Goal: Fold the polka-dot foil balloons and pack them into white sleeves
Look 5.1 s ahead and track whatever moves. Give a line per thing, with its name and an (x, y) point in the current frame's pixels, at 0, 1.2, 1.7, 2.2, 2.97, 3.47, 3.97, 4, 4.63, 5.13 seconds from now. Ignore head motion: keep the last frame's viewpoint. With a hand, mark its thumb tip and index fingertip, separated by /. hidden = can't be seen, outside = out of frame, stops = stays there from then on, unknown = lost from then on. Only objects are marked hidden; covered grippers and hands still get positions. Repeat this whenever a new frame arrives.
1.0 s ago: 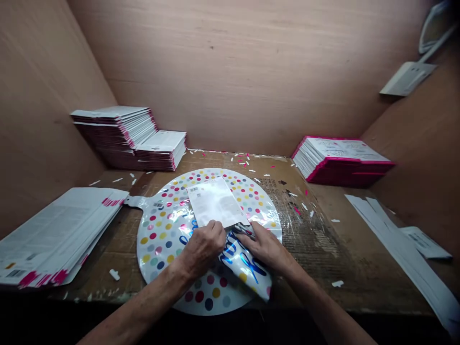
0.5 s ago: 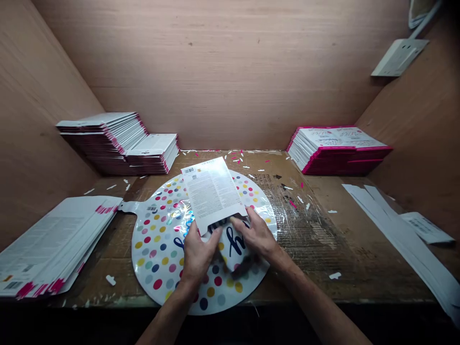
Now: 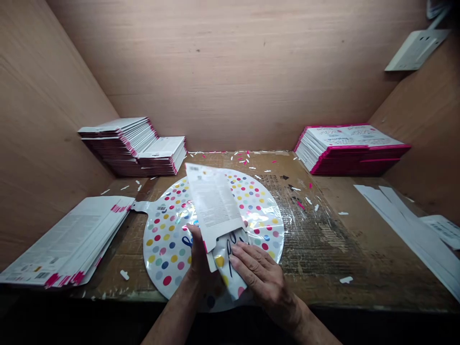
white card sleeve: (214, 209) (248, 261) (248, 260) (250, 253) (250, 254) (225, 247) (194, 210) (193, 209) (161, 162) (157, 148)
polka-dot foil balloon: (198, 230) (198, 230) (198, 230) (198, 230) (198, 230) (198, 230) (198, 230) (198, 230) (198, 230) (212, 217)
left hand: (190, 225)/(239, 218) (248, 257)/(250, 245) (247, 256)/(250, 244) (249, 298)/(247, 283) (246, 286)/(243, 281) (225, 271)/(226, 262) unknown
right hand: (246, 274)/(230, 258) (259, 287)/(254, 282) (251, 291)/(262, 288) (267, 314)/(259, 295) (270, 322)/(263, 290) (238, 289)/(231, 272) (197, 238)/(198, 244) (194, 238)/(196, 243) (175, 293)/(176, 295) (167, 222)/(174, 232)

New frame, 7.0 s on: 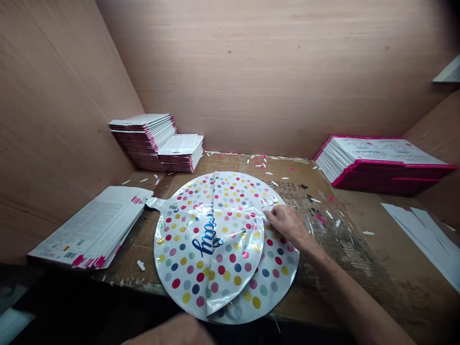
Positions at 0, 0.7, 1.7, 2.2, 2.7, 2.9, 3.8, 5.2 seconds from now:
polka-dot foil balloon: (234, 241) (238, 247) (245, 254) (242, 198) (243, 201) (247, 203) (236, 235) (220, 223)
left hand: (227, 328)/(223, 323) (242, 302)/(218, 322) (227, 250)/(225, 229) (216, 213)/(211, 224) (221, 204)/(215, 190) (233, 206)/(224, 193) (226, 258)/(238, 252) (200, 239)/(201, 226)
right hand: (264, 213)/(271, 223) (249, 225)/(250, 218) (276, 290)/(260, 272) (257, 177)/(257, 177) (277, 205)/(278, 211) (276, 212)/(278, 205) (250, 301)/(245, 249) (210, 250)/(206, 246)

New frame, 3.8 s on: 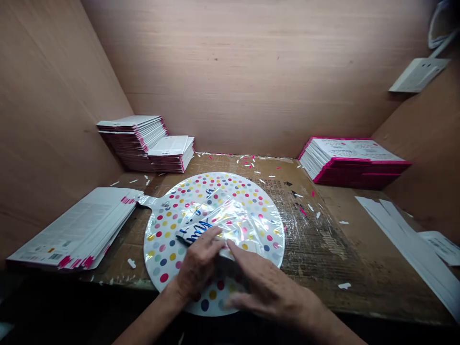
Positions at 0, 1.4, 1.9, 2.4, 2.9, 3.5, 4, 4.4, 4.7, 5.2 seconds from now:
polka-dot foil balloon: (224, 228) (211, 219) (215, 223) (218, 221) (212, 238) (228, 256) (229, 257) (236, 257) (250, 317) (250, 314)
white card sleeve: (78, 224) (78, 224) (78, 224) (78, 224) (78, 224) (82, 225) (86, 228) (93, 218) (219, 234) (219, 232)
left hand: (215, 250)/(227, 244) (190, 235)/(192, 224) unknown
right hand: (237, 287)/(232, 240) (201, 245)/(196, 242) (235, 223)/(233, 233) (232, 208)/(235, 212) (214, 218)/(216, 217) (225, 236)/(231, 244) (225, 238)/(229, 245) (239, 236)/(239, 243) (240, 287)/(233, 289) (237, 286)/(231, 283)

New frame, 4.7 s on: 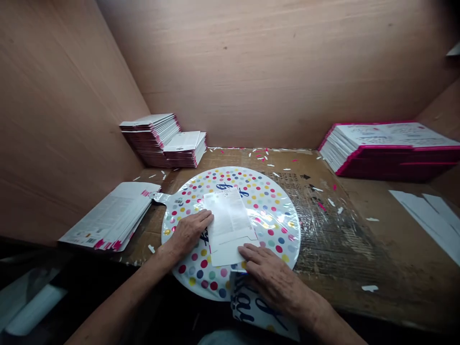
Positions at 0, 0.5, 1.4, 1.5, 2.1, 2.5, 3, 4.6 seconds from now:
polka-dot foil balloon: (260, 307) (261, 304) (261, 301) (261, 302) (258, 264) (256, 258) (259, 257) hidden
white card sleeve: (230, 225) (230, 223) (235, 221) (235, 219) (237, 207) (239, 199) (240, 201) (238, 220)
left hand: (205, 225)/(216, 224) (228, 240)/(223, 243) (219, 241)/(222, 244) (219, 239)/(222, 242) (230, 228)/(232, 235) (234, 219)/(237, 224) (235, 222)/(237, 226) (225, 218)/(258, 229)
right hand: (251, 277)/(244, 278) (249, 276)/(243, 273) (250, 274)/(241, 270) (251, 271)/(243, 269) (262, 237)/(264, 231) (254, 230)/(262, 235) (262, 227)/(265, 235) (243, 273)/(232, 252)

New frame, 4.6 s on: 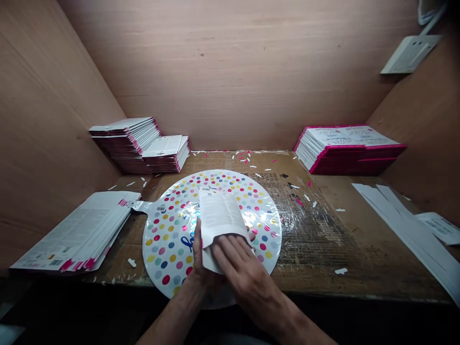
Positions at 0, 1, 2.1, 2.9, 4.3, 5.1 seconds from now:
white card sleeve: (221, 222) (246, 250) (245, 243) (255, 247) (162, 147) (162, 147)
polka-dot foil balloon: (198, 230) (198, 230) (198, 230) (198, 230) (198, 230) (204, 216)
left hand: (208, 222)/(241, 230) (249, 246)/(251, 231) (247, 306)/(243, 281) (233, 267)/(220, 251) (150, 180)/(145, 188) (174, 223)/(172, 236)
right hand: (228, 274)/(217, 254) (252, 269)/(251, 268) (266, 287)/(261, 280) (282, 288)/(271, 278) (171, 256)/(177, 261) (168, 207)/(172, 204)

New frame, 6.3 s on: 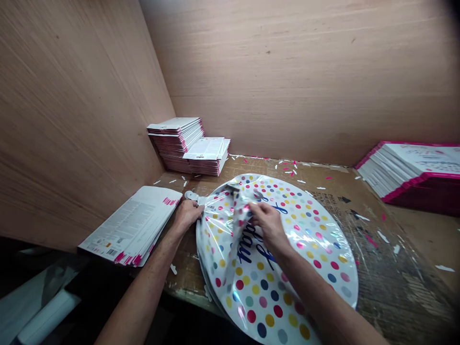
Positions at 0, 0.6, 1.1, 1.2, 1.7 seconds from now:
polka-dot foil balloon: (266, 247) (263, 247) (273, 259) (271, 265) (322, 254)
right hand: (246, 203)/(247, 211) (295, 222)/(300, 231) (302, 254)/(297, 236) (296, 251)/(294, 231) (284, 344)/(270, 308)

